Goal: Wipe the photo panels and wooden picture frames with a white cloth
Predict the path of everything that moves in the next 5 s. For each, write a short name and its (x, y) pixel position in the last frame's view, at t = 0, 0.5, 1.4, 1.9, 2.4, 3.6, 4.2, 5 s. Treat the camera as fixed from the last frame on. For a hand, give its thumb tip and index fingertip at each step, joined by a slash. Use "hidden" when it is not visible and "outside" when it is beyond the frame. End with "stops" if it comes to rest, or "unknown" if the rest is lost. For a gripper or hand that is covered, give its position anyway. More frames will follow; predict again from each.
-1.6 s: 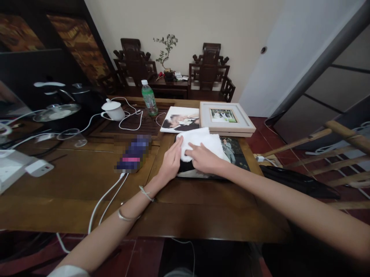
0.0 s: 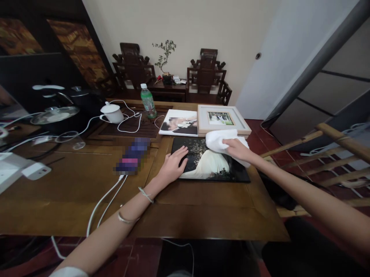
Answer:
white cloth: (227, 144) (237, 172) (241, 177) (222, 149) (238, 164) (230, 156) (205, 171) (205, 141)
left hand: (187, 159)/(191, 152) (187, 157)/(190, 148) (187, 158)/(189, 150) (186, 157)/(189, 149) (182, 157)/(189, 149) (183, 157)/(189, 150) (179, 149)/(185, 143) (186, 158)/(190, 151)
right hand: (229, 150)/(223, 152) (245, 195)/(230, 194) (255, 204)/(238, 205) (219, 165)/(207, 160) (245, 187)/(229, 183) (233, 173)/(219, 170) (213, 191)/(201, 196) (204, 143)/(195, 144)

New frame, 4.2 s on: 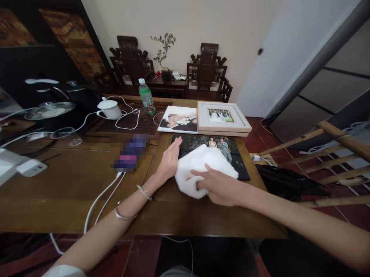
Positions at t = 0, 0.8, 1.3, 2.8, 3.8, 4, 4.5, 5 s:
white cloth: (204, 168) (204, 138) (238, 164) (198, 153) (289, 76) (285, 95) (270, 150) (253, 142)
dark wedding photo panel with white back and gold stand: (209, 155) (209, 155) (209, 155) (208, 156) (218, 114) (219, 116) (211, 147) (205, 160)
left hand: (177, 146)/(184, 140) (185, 156)/(189, 149) (185, 156)/(189, 148) (165, 138)/(169, 133) (190, 151)/(200, 156) (186, 148)/(193, 148) (174, 143)/(177, 143) (176, 145)/(176, 146)
right hand: (212, 188)/(199, 194) (204, 141)/(195, 142) (248, 189)/(233, 187) (184, 176)/(180, 168) (240, 101)/(252, 87) (241, 107)/(258, 87) (275, 130)/(264, 129) (256, 159)/(252, 161)

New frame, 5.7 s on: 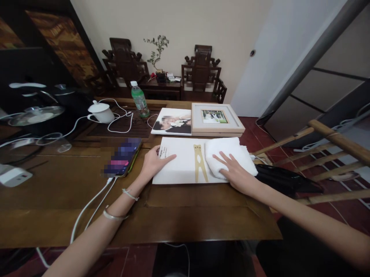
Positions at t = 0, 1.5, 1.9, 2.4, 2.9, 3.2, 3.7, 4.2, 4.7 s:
white cloth: (229, 158) (228, 161) (223, 149) (234, 173) (222, 147) (233, 173) (219, 146) (234, 176) (221, 146)
left hand: (176, 156)/(166, 148) (177, 157)/(177, 148) stops
right hand: (233, 175)/(221, 176) (237, 180)/(219, 179) (229, 166)/(214, 165) (244, 195)/(224, 193) (217, 162)/(211, 161) (234, 198)/(228, 201) (225, 158)/(212, 160) (246, 202)/(224, 199) (226, 160)/(213, 158)

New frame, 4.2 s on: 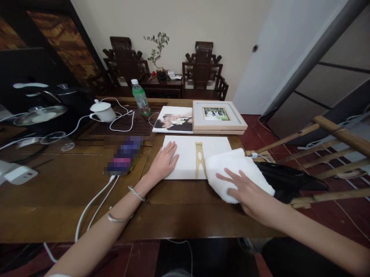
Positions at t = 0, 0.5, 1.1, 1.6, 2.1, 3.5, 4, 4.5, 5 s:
white cloth: (236, 174) (223, 143) (235, 165) (223, 143) (239, 174) (202, 143) (207, 172) (198, 144) (202, 169)
right hand: (249, 199)/(227, 197) (228, 157)/(214, 156) (245, 188)/(225, 185) (229, 155)/(217, 156) (251, 194)/(233, 195) (202, 156)/(189, 155) (203, 195)/(189, 194) (192, 158)/(183, 156) (196, 191)/(186, 188)

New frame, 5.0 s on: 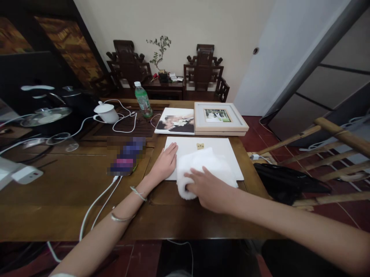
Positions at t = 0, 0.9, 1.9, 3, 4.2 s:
white cloth: (205, 170) (203, 164) hidden (225, 140) (224, 143)
right hand: (198, 192)/(188, 188) (199, 179)/(192, 183) unknown

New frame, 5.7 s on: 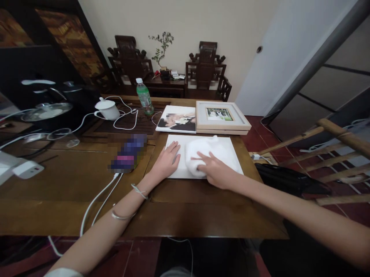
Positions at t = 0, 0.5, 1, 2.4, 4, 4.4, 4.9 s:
white cloth: (208, 155) (207, 158) (202, 149) (187, 155) (235, 157) (233, 159) (228, 148)
left hand: (179, 155)/(182, 146) (179, 155)/(181, 146) (179, 155)/(181, 146) (165, 139)/(171, 135) (178, 155)/(182, 147) stops
right hand: (210, 173)/(197, 173) (199, 181)/(188, 174) (201, 163)/(190, 163) (184, 176)/(174, 178) (236, 159)/(225, 161) (242, 166)/(232, 168) (232, 164)/(220, 165)

